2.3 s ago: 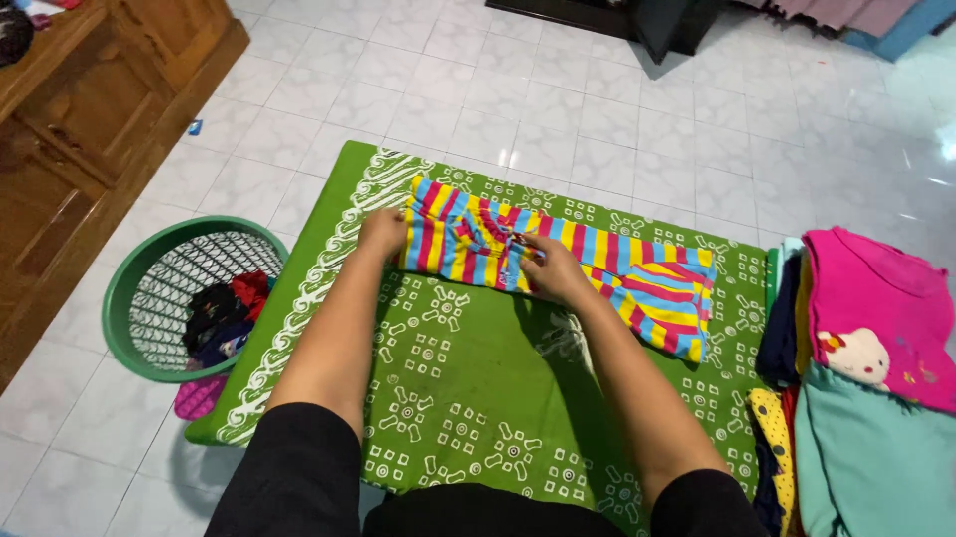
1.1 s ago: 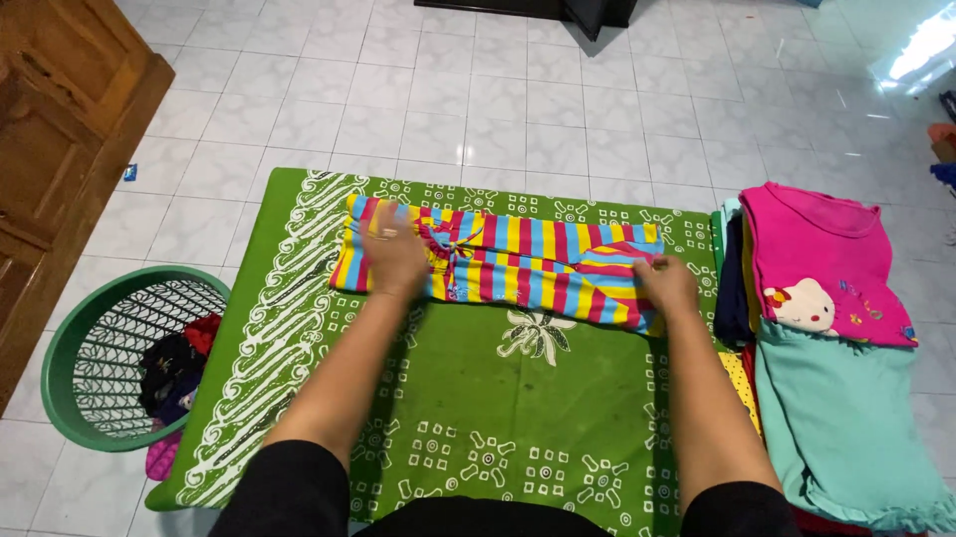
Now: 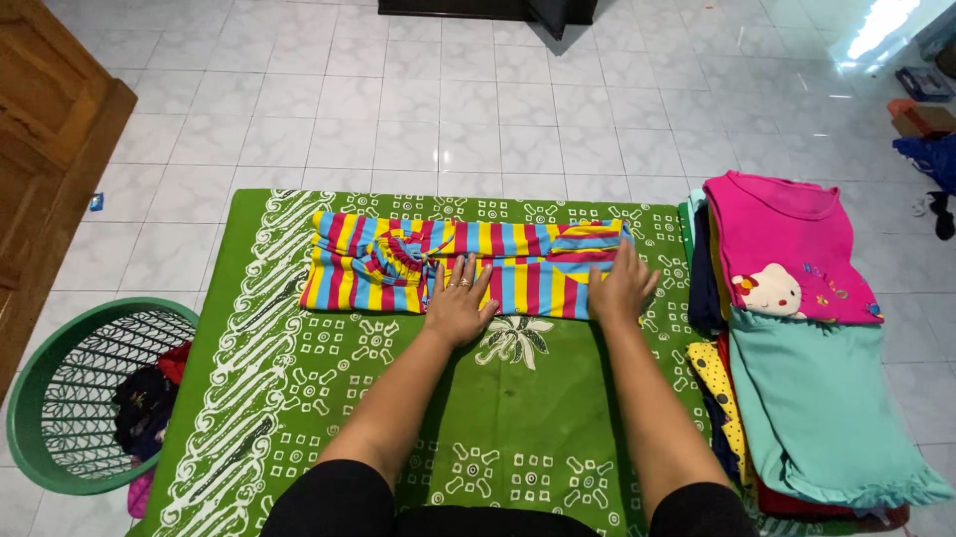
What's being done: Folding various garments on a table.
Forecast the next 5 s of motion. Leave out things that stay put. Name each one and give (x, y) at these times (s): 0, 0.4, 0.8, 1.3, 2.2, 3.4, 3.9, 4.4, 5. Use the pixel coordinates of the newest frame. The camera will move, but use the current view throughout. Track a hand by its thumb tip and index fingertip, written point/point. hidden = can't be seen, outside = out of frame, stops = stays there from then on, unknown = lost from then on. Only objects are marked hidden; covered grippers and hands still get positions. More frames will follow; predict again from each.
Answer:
right hand: (590, 267)/(625, 237) (615, 283)/(608, 272) (610, 297)/(620, 299) (648, 225)/(664, 213) (586, 270)/(586, 268) (592, 247)/(624, 224) (522, 281)/(544, 243) (507, 286)/(530, 249) (506, 296)/(524, 260)

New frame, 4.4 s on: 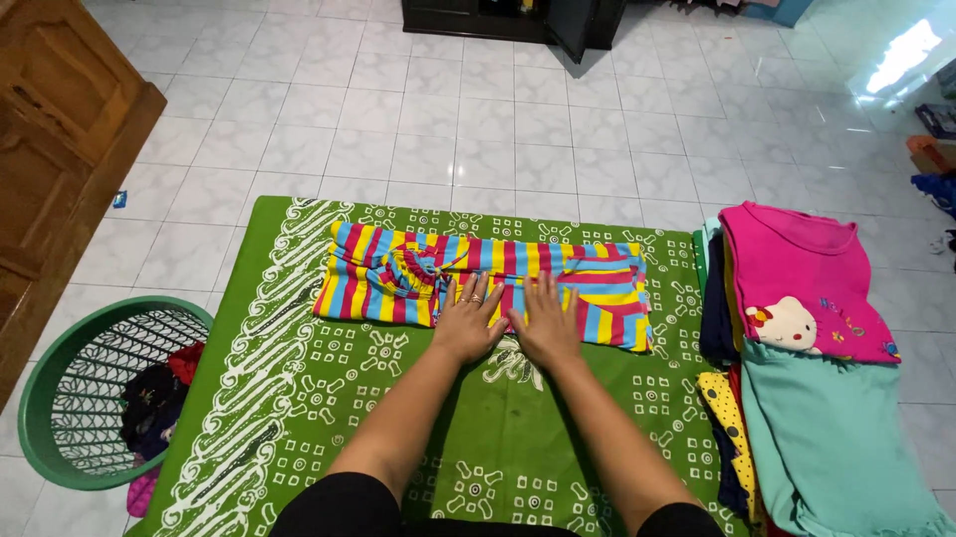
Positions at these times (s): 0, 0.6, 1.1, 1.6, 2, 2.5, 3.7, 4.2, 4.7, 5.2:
left hand: (507, 320)/(500, 283) (508, 318)/(501, 282) (505, 318)/(499, 282) (505, 317)/(498, 281) (506, 317)/(499, 280) (505, 316)/(498, 282) (349, 253)/(347, 236) (349, 239)/(339, 225) (417, 269)/(417, 243) (385, 239)/(361, 223)
right hand: (517, 306)/(541, 270) (515, 315)/(535, 280) (536, 306)/(567, 279) (588, 298)/(634, 284) (574, 306)/(607, 284) (539, 324)/(563, 292) (416, 292)/(431, 255) (417, 293)/(432, 254) (410, 268)/(422, 242) (413, 271)/(426, 241)

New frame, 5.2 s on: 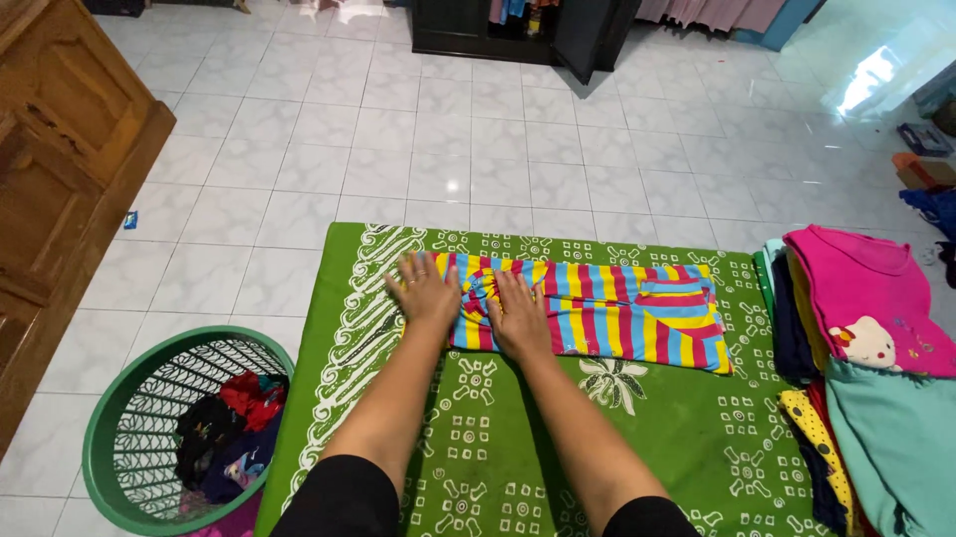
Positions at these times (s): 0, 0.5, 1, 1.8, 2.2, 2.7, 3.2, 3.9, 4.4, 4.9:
left hand: (452, 267)/(424, 250) (460, 261)/(443, 245) (481, 307)/(455, 268) (495, 305)/(475, 272) stops
right hand: (489, 300)/(500, 269) (492, 303)/(502, 270) (492, 304)/(501, 272) (533, 295)/(547, 269) (522, 293)/(527, 265) (527, 300)/(536, 271) (550, 303)/(566, 275) (519, 325)/(527, 290) (527, 313)/(539, 285) (538, 304)/(565, 279)

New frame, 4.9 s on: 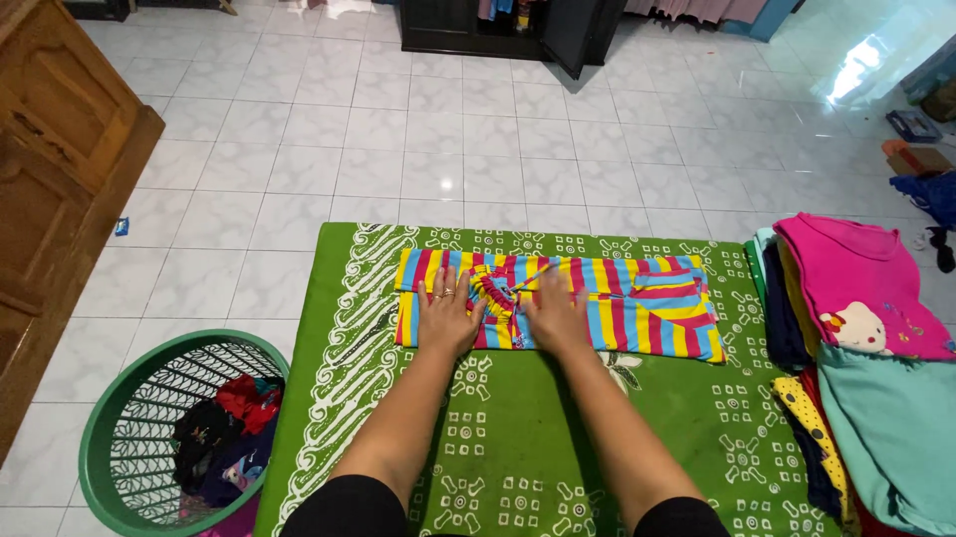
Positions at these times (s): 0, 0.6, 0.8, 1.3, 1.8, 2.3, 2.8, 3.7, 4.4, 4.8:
left hand: (484, 301)/(464, 268) (484, 301)/(463, 269) (484, 300)/(463, 268) (484, 300)/(463, 269) (484, 300)/(464, 269) (483, 299)/(463, 269) (483, 298)/(463, 267) (483, 298)/(463, 268) (476, 297)/(457, 267) (548, 300)/(529, 269)
right hand: (531, 297)/(558, 271) (527, 298)/(544, 269) (575, 289)/(599, 261) (557, 292)/(576, 264) (561, 290)/(579, 263) (527, 284)/(533, 278) (511, 294)/(520, 268) (544, 311)/(568, 284) (601, 346)/(610, 313) (610, 352)/(615, 318)

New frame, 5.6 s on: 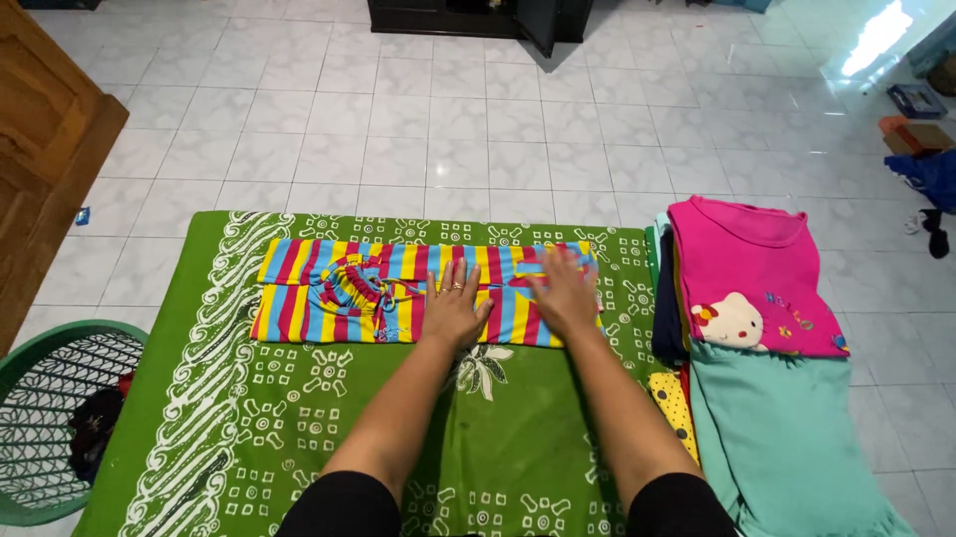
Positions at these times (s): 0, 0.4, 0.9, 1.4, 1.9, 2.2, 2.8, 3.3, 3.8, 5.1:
yellow, pink and blue striped shirt: (430, 294) (430, 294) (430, 294) (430, 294) (430, 294) (430, 294) (452, 280) (463, 280) (490, 285) (507, 280)
left hand: (491, 300)/(474, 264) (490, 299)/(474, 264) (491, 297)/(475, 262) (491, 297)/(474, 262) (486, 290)/(469, 259) (381, 250)/(358, 225) (335, 277)/(300, 259) (344, 253)/(317, 262) (433, 218)/(421, 211) (439, 276)/(414, 263)
right hand: (531, 278)/(549, 248) (506, 276)/(516, 251) (501, 281)/(510, 252) (540, 265)/(555, 247) (534, 271)/(557, 247) (488, 293)/(499, 262) (495, 288)/(508, 257) (494, 297)/(503, 268) (485, 243)/(488, 227) (546, 268)/(579, 242)

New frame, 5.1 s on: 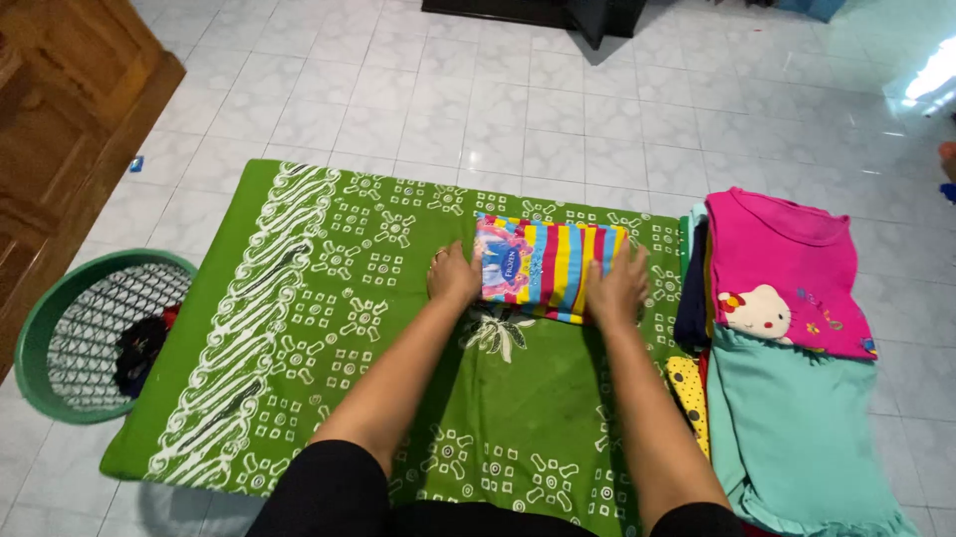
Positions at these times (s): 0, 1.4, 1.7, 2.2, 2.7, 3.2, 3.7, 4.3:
yellow, pink and blue striped shirt: (553, 268) (580, 294) (580, 294) (574, 286) (561, 270) (561, 270) (574, 281) (593, 241)
left hand: (478, 259)/(454, 242) (402, 308)/(384, 273) (489, 321)/(482, 271) (512, 329)/(512, 281) (553, 274)/(551, 244) (556, 262)/(551, 237) (508, 238)/(503, 226) (499, 255)/(499, 247)
right hand: (588, 262)/(626, 240) (524, 320)/(539, 294) (637, 326)/(671, 310) (653, 322)/(664, 303) (556, 262)/(566, 243) (588, 257)/(602, 238) (628, 257)/(636, 235) (654, 276)/(651, 260)

